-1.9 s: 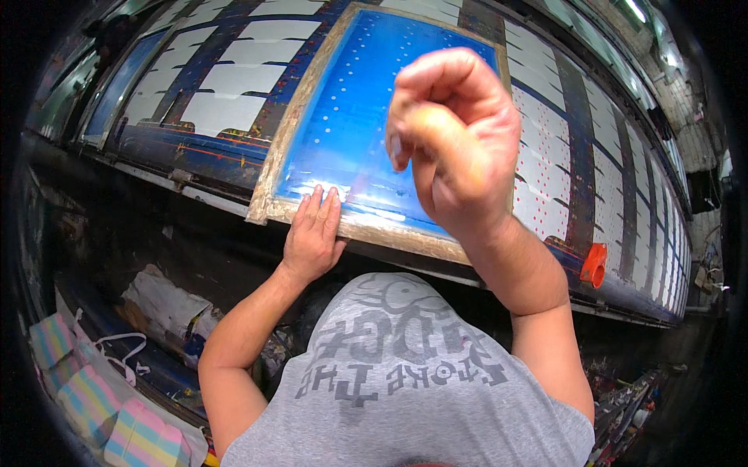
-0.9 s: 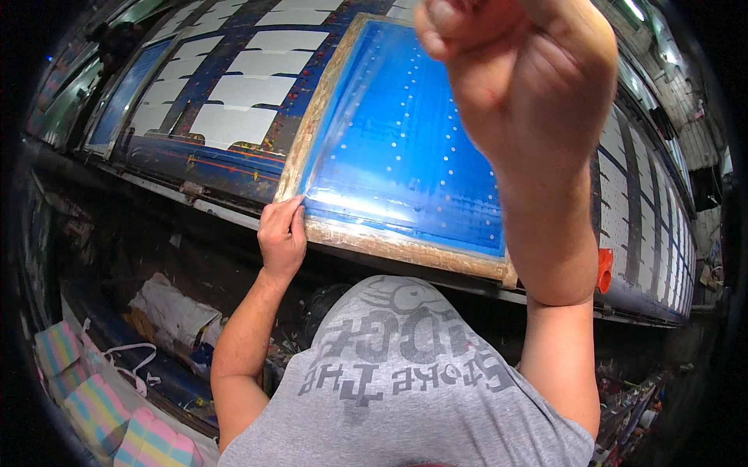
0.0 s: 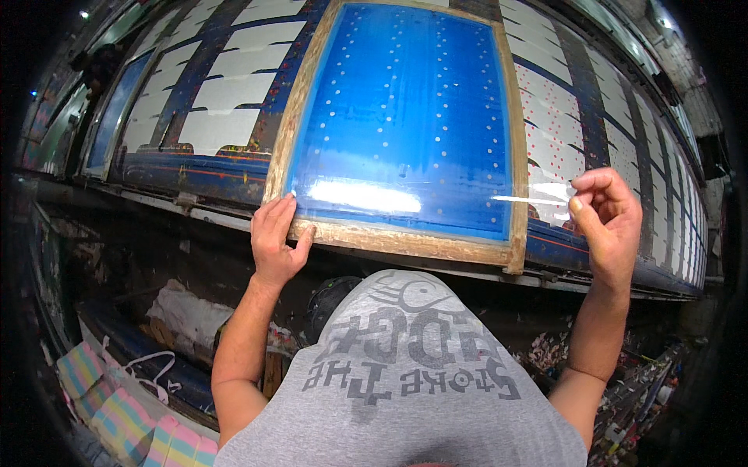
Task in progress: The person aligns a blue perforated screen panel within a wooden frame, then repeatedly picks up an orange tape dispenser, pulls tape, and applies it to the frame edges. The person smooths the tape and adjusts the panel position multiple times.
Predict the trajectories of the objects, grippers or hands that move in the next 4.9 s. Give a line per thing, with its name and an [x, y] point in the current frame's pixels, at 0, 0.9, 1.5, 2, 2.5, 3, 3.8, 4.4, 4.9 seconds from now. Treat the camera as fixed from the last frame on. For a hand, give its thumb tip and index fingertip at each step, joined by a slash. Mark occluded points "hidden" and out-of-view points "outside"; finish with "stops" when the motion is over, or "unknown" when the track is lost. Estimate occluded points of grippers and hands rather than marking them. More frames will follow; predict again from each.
wood-framed blue printing screen: [409, 105] [409, 105] [409, 105] [409, 105] [409, 105] [409, 105] [409, 105] [410, 100] [428, 56]
clear tape strip: [421, 198] [410, 202] [427, 205] [411, 202] [403, 202] [405, 203] [394, 201] [394, 201] hidden
left hand: [307, 227]/[294, 200] [365, 264]/[341, 197] [427, 277]/[424, 208] [464, 280]/[477, 219] [447, 262]/[472, 219] [476, 256]/[499, 223] [399, 277]/[405, 235] [275, 134]/[277, 148] [259, 25]/[248, 54]
right hand: [572, 201]/[576, 186] [537, 229]/[537, 214] [520, 230]/[519, 216] [510, 229]/[510, 215] [515, 229]/[517, 212] [552, 231]/[553, 214] [489, 269]/[499, 242] [513, 187]/[509, 175] [502, 194]/[502, 177]

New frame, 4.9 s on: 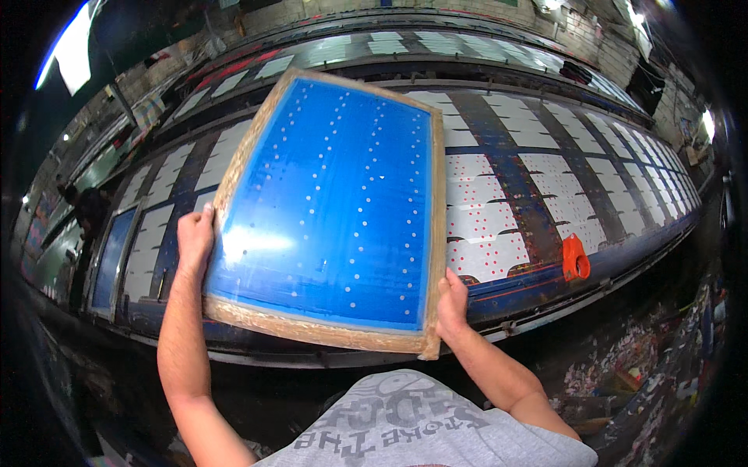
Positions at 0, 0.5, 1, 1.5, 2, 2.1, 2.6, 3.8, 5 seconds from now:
wood-framed blue printing screen: [337, 193] [392, 152] [444, 145] [468, 148] [492, 168] [496, 173] [490, 166] [540, 128] [360, 184]
left hand: [210, 204]/[209, 226] [227, 72]/[208, 98] outside/[254, 14] outside outside outside outside [462, 220]/[463, 216] [247, 200]/[251, 197]
right hand: [437, 278]/[434, 263] [415, 294]/[410, 285] [400, 293]/[398, 298] [448, 334]/[449, 332] unknown

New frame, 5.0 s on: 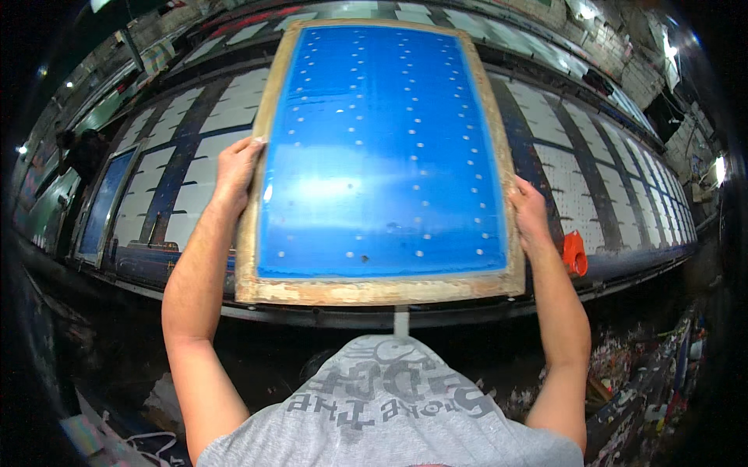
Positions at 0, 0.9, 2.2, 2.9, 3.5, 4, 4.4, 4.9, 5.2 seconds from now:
wood-framed blue printing screen: [383, 140] [337, 198] stops
orange tape dispenser: [574, 253] [574, 253] [574, 253] [575, 249] [515, 272] [447, 299] [428, 310] [397, 334] [389, 320]
left hand: [262, 141]/[264, 139] [246, 198]/[248, 198] [351, 432]/[356, 426] [403, 392]/[417, 358] [455, 291]/[445, 239] [386, 324]/[380, 286] [377, 340]/[383, 315] [356, 323]/[357, 320] [308, 308]/[309, 311]
right hand: [508, 188]/[505, 176] [442, 227]/[440, 214] [532, 255]/[538, 244] [571, 268]/[575, 264] [552, 286]/[549, 277] [493, 304]/[483, 296] [476, 314]/[464, 306] [442, 348]/[442, 335] [431, 345]/[436, 319]

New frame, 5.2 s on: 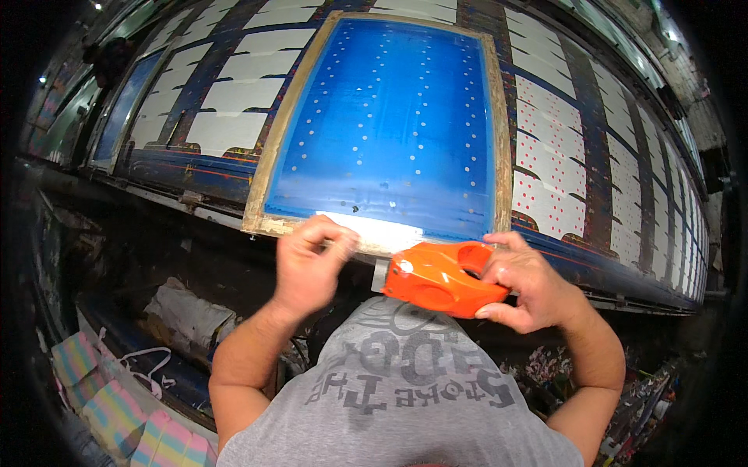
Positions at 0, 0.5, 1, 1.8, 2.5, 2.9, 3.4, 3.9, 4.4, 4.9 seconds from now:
orange tape dispenser: [444, 279] [541, 245] [539, 245] [534, 235] [602, 245] [642, 245] [639, 252] [598, 251] stops
clear tape strip: [368, 259] [383, 213] [391, 214] [382, 210] [483, 151] [588, 167] [632, 239] [672, 230] [635, 184] [460, 177]
left hand: [349, 241]/[349, 245] [256, 179]/[258, 181] [252, 185]/[253, 189] [262, 186]/[261, 191] [252, 66]/[256, 72] [555, 117]/[562, 110] [677, 239]/[689, 248] [702, 138]/[713, 149] unknown
right hand: [480, 318]/[493, 291] [557, 272]/[572, 255] [551, 267]/[559, 251] [549, 251]/[557, 240] [603, 279]/[614, 261] [636, 264]/[643, 264] [635, 252]/[637, 261] [584, 254]/[591, 260] [596, 268]/[586, 192] [515, 255]/[520, 249]

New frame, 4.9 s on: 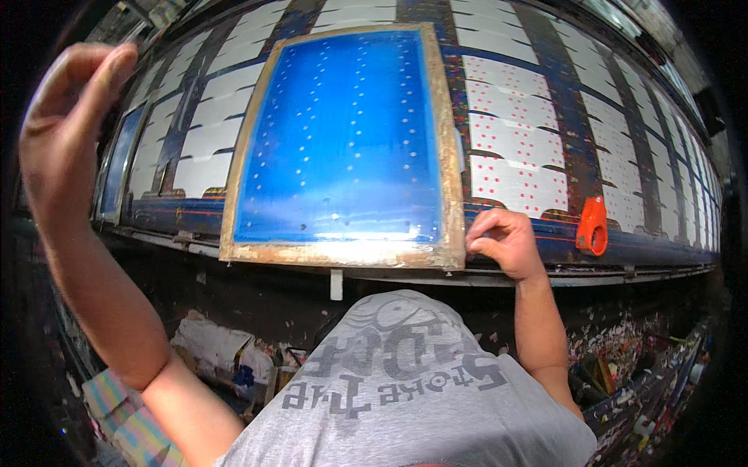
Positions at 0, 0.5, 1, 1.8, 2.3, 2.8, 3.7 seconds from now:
clear tape strip: [327, 187] [326, 229] [322, 231] [327, 223] [325, 219] [209, 213] [298, 238]
left hand: [118, 73]/[121, 69] [219, 226]/[207, 210] [232, 233]/[228, 235] [242, 220]/[237, 225] [240, 219]/[234, 224] [96, 223]/[100, 223] [202, 246]/[198, 248]
right hand: [468, 246]/[473, 239] [462, 227]/[464, 221] [463, 224]/[466, 226] [457, 223]/[464, 205] [457, 221]/[463, 201] [329, 214]/[323, 192] [436, 237]/[449, 214]

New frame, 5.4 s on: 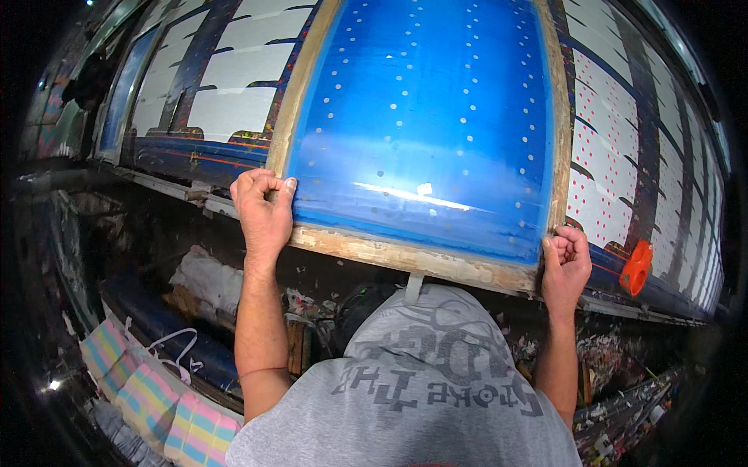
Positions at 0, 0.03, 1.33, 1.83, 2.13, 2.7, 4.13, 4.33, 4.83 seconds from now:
clear tape strip: [415, 204] [415, 204] [410, 203] [410, 201] [411, 200] [410, 197] [423, 198] [424, 197] [434, 201]
left hand: [290, 185]/[280, 188] [289, 185]/[280, 189] [282, 179]/[273, 183] [287, 178]/[278, 182] [290, 178]/[278, 182] [278, 176]/[260, 172] [506, 290]/[518, 216] unknown
right hand: [546, 240]/[556, 230] [545, 239]/[556, 229] [534, 232]/[547, 223] [535, 232]/[548, 223] [535, 232]/[547, 223] [535, 232]/[546, 224] [525, 229]/[539, 218] [534, 226]/[546, 214] [554, 239]/[559, 227]

